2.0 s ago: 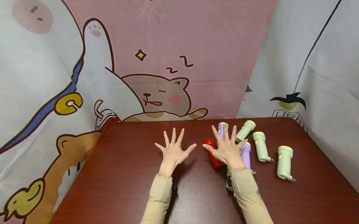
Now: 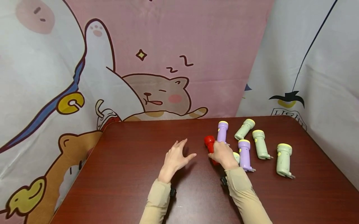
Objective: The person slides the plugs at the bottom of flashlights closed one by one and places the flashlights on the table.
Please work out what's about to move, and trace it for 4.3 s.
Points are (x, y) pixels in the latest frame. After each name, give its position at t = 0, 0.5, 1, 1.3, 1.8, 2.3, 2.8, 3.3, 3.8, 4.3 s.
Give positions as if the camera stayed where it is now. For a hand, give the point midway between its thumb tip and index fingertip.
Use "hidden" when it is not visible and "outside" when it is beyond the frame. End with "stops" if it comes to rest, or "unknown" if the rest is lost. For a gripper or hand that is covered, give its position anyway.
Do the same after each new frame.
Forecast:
red flashlight: (213, 150) (213, 146) (210, 143) (209, 142) (206, 141) stops
left hand: (193, 147) (199, 150) (209, 156) (209, 159) (207, 155) (207, 154) (208, 155) (206, 155) stops
right hand: (215, 153) (216, 147) (212, 144) (210, 142) (208, 141) stops

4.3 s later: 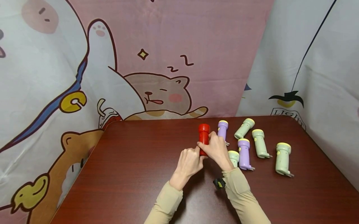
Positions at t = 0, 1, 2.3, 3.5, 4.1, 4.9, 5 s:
red flashlight: (204, 140) (203, 140) (200, 141) (175, 140) (165, 145) (158, 148) (158, 148)
left hand: (204, 153) (203, 155) (200, 155) (168, 151) (149, 150) stops
right hand: (206, 141) (206, 141) (202, 142) (175, 141) (166, 147) (159, 149) (158, 148)

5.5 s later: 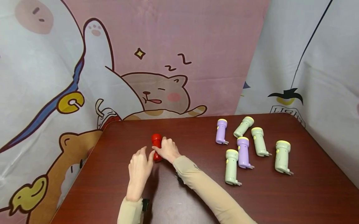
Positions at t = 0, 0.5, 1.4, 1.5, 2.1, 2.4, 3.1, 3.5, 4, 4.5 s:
purple flashlight: (221, 131) (221, 131) (221, 131) (221, 131) (221, 132) (220, 131) (218, 127) (214, 126) (209, 127) (206, 128)
left hand: (150, 150) (155, 146) (160, 147) (160, 147) (160, 148) (161, 148) (160, 149) (160, 149) (160, 149) (164, 141)
right hand: (160, 145) (182, 128) (222, 126) (222, 128) (222, 130) (222, 130) (219, 127) (216, 126) (211, 127) (208, 128)

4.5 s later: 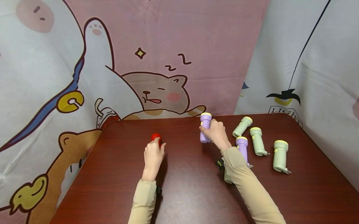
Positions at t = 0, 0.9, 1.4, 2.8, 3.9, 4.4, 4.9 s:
purple flashlight: (205, 128) (201, 131) (199, 133) stops
left hand: (164, 141) (192, 143) (198, 145) (200, 147) stops
right hand: (207, 127) (203, 131) (201, 133) (200, 136) stops

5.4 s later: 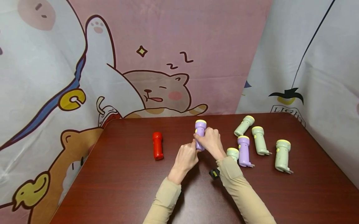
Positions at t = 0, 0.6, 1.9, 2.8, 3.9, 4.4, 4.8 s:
purple flashlight: (200, 135) (201, 135) (195, 141) (178, 143) (169, 146) stops
left hand: (199, 147) (198, 146) (162, 143) (160, 145) stops
right hand: (201, 136) (202, 137) (196, 142) (179, 143) (171, 145) (171, 144) (174, 142)

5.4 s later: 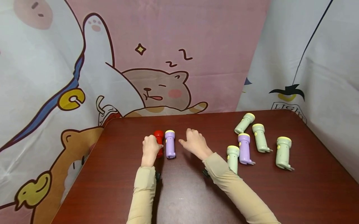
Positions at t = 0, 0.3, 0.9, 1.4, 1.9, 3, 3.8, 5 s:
pale green flashlight: (232, 163) (232, 163) (232, 163) (232, 163) (232, 163) (232, 162) (232, 158) (221, 142)
left hand: (161, 146) (161, 146) (161, 145) (161, 145) (161, 145) (161, 145) (161, 146) (165, 135)
right hand: (186, 138) (199, 140) (230, 150) (237, 160) (233, 163) (233, 162) (233, 160) (224, 140)

